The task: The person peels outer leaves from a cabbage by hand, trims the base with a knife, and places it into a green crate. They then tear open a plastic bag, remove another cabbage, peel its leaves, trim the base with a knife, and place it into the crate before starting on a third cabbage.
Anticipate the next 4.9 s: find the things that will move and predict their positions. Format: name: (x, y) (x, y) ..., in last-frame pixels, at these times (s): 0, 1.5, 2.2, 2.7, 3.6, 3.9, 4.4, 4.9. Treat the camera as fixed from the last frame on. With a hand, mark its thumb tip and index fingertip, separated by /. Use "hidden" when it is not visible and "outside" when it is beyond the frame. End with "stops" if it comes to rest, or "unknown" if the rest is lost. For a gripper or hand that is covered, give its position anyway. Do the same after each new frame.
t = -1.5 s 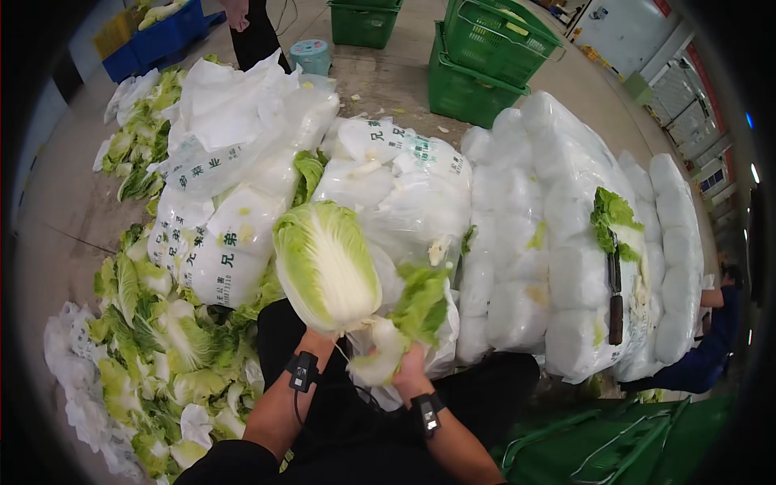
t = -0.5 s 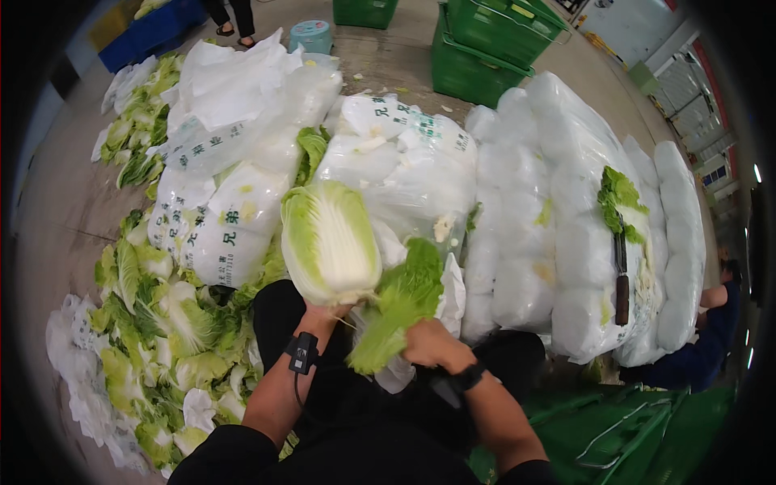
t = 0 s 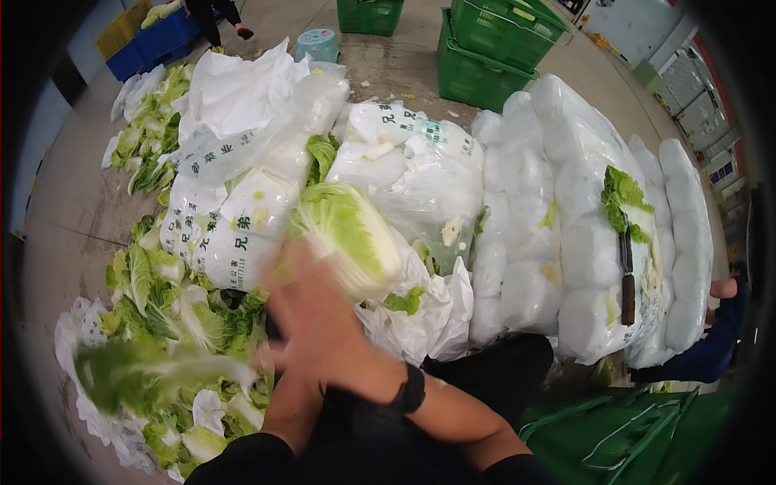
pale napa cabbage: (348, 240) (348, 249) (374, 259) (372, 265) (369, 267) (375, 276) (379, 295) (369, 298)
wooden-handled knife: (627, 272) (627, 272) (625, 258) (420, 261) (406, 272) (416, 274) (626, 261) (620, 267)
left hand: (340, 253)/(347, 231) (318, 278)/(348, 249) (365, 288)/(377, 237) (380, 288)/(365, 238) (374, 284)/(364, 238) (374, 301)/(368, 253) (372, 329)/(374, 296) (350, 288)/(339, 287)
right hand: (276, 333)/(294, 257) (417, 269)/(403, 259) (622, 283)/(636, 283) (422, 292)/(426, 290) (412, 284)/(416, 288) (423, 297)/(426, 306) (621, 289)/(639, 285) (401, 282)/(407, 284)

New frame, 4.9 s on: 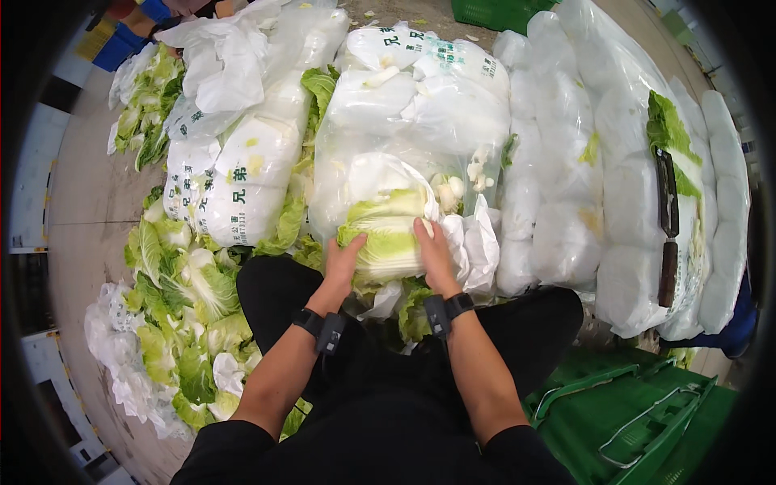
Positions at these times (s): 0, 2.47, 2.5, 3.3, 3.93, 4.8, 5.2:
pale napa cabbage: (383, 242) hidden hidden hidden (393, 242) (334, 190) (416, 235)
pale cabbage leaf: hidden (428, 340) (426, 341) (455, 288) (488, 223) hidden hidden
pale cabbage leaf: hidden hidden hidden hidden (346, 205) (353, 197) (356, 193)
right hand: (418, 223)/(427, 224) (418, 322)/(422, 312) (415, 322)/(422, 311) (466, 249)/(470, 253) (449, 259)/(442, 237) (396, 280)/(433, 216) (414, 276)/(471, 203)

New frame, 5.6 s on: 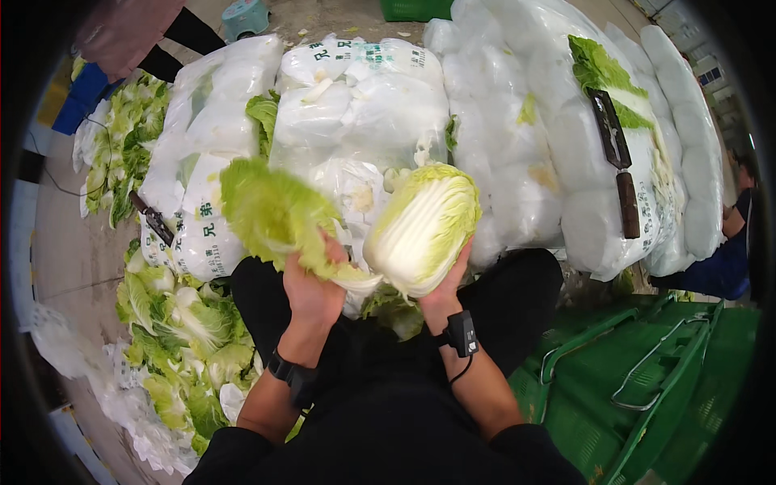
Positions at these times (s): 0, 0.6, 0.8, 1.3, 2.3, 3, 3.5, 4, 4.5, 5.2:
pale napa cabbage: (422, 230) (422, 226) (377, 235) (344, 285) (524, 481) (523, 463) (539, 459) (602, 367) (596, 474) (596, 474)
pale cabbage leaf: (281, 218) (305, 219) (305, 219) hidden hidden hidden hidden hidden hidden hidden
left hand: (307, 243)/(319, 232) (279, 277)/(237, 209) (306, 206)/(356, 205) (298, 280)/(398, 278) outside (569, 480)/(576, 475) unknown
right hand: (473, 231)/(437, 210) (483, 205)/(440, 192) (450, 200)/(402, 193) (550, 387)/(545, 268) outside outside outside/(579, 483) (643, 451)/(657, 416) (619, 472)/(626, 438) (611, 440)/(611, 419)

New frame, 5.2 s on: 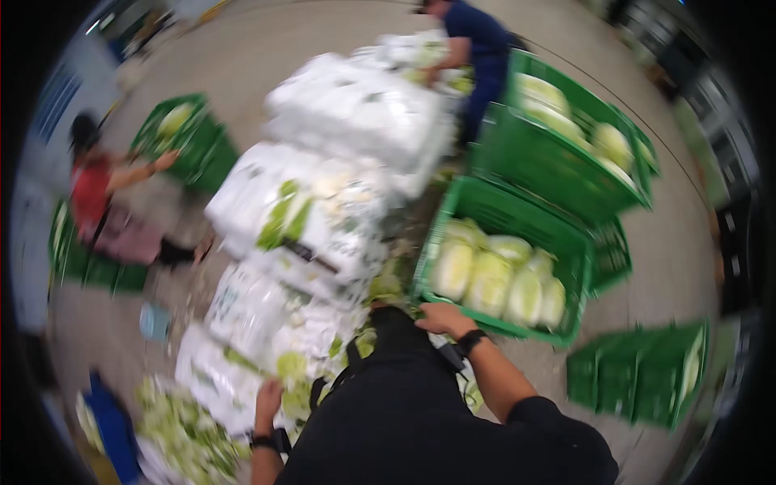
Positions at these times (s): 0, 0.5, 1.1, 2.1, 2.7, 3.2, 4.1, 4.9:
green napa cabbage: hidden hidden hidden hidden hidden hidden (256, 344) (263, 366)
white wrapping paper: hidden hidden hidden hidden hidden hidden (259, 342) (274, 350)
left hand: (281, 386)/(282, 383) (344, 404)/(357, 407) (352, 431)/(357, 432) (268, 321)/(264, 320) (252, 334)/(242, 331) (240, 327)/(238, 324) (278, 343)/(275, 342) (288, 340)/(281, 341)
right hand: (417, 324)/(423, 311) (341, 285)/(343, 274) (329, 337)/(328, 332) (313, 338)/(314, 336) (297, 323)/(289, 310) (298, 332)/(295, 336) (316, 322)/(317, 315) (295, 326)/(299, 326)

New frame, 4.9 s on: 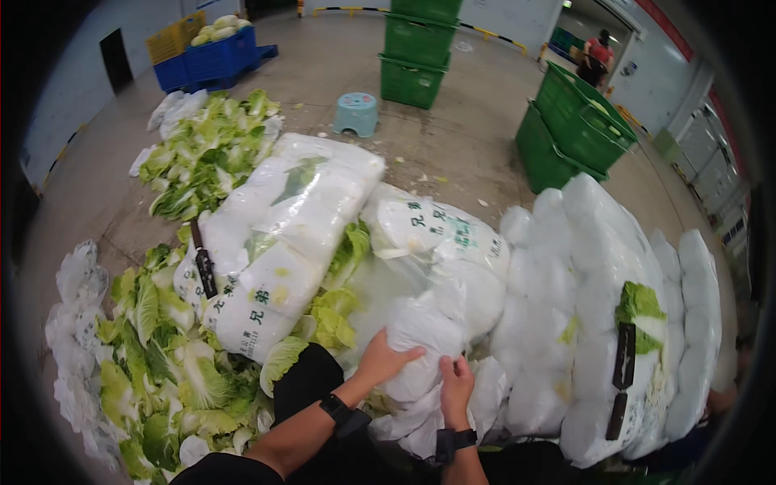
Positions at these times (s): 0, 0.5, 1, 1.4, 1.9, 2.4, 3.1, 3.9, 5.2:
green napa cabbage: (418, 343) (465, 355) (465, 355) (465, 355) (429, 352) (453, 363) (470, 387) (385, 350) (351, 335)
large green cabbage leaf: hidden hidden hidden hidden hidden hidden hidden (426, 343) (314, 282)
white wrapping paper: (422, 339) (458, 330) (452, 348) (481, 361) (441, 389) stops
left hand: (420, 349)/(405, 329) (422, 362)/(426, 354) (411, 355)/(411, 351) (409, 390)/(400, 376) (406, 357)/(395, 335) (406, 385)/(403, 342) (345, 350)/(331, 315) (364, 365)/(385, 352) (326, 333)/(359, 323)
right hand: (446, 357)/(442, 361) (517, 336)/(512, 329) (489, 363)/(484, 364) (427, 356)/(452, 335) (427, 360)/(436, 352) (450, 363)/(441, 355) (406, 406)/(430, 363) (394, 394)/(400, 382) (385, 343)/(379, 326)

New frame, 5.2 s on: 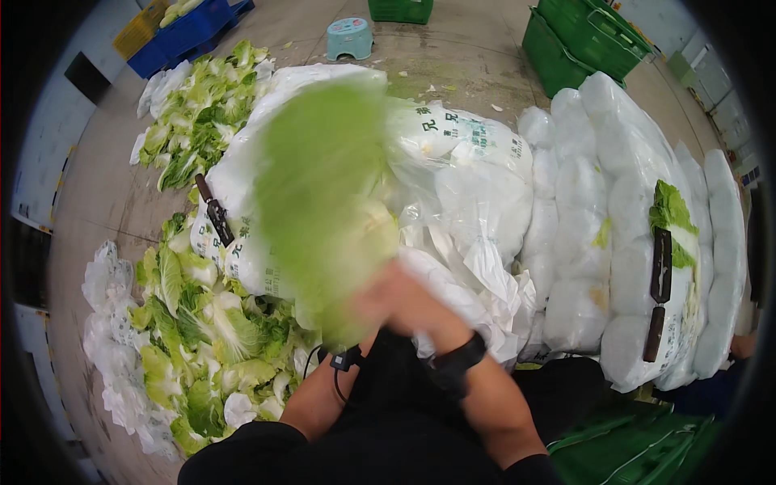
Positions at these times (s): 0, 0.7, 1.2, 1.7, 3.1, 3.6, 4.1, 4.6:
green napa cabbage: (367, 249) (395, 202) (402, 237) (407, 238) (395, 252) (403, 257) (393, 258) (394, 258)
wooden-handled knife: (660, 295) (660, 295) (497, 334) (498, 301) (521, 318) (486, 253) (445, 238) (448, 261)
white wrapping paper: (473, 291) (473, 291) (473, 291) (473, 291) (479, 320) stops
left hand: (346, 256)/(380, 239) (396, 203)/(375, 171) (369, 262)/(367, 221) (420, 272)/(435, 233) (459, 366)/(468, 332) (409, 287)/(403, 229) (404, 288)/(390, 231) (395, 284)/(387, 229)
right hand: (407, 253)/(399, 237) (410, 287)/(412, 278) (500, 328)/(502, 328) (481, 314)/(496, 301) (522, 357)/(532, 330) (467, 299)/(478, 285) (440, 282)/(452, 284) (446, 286)/(440, 305)

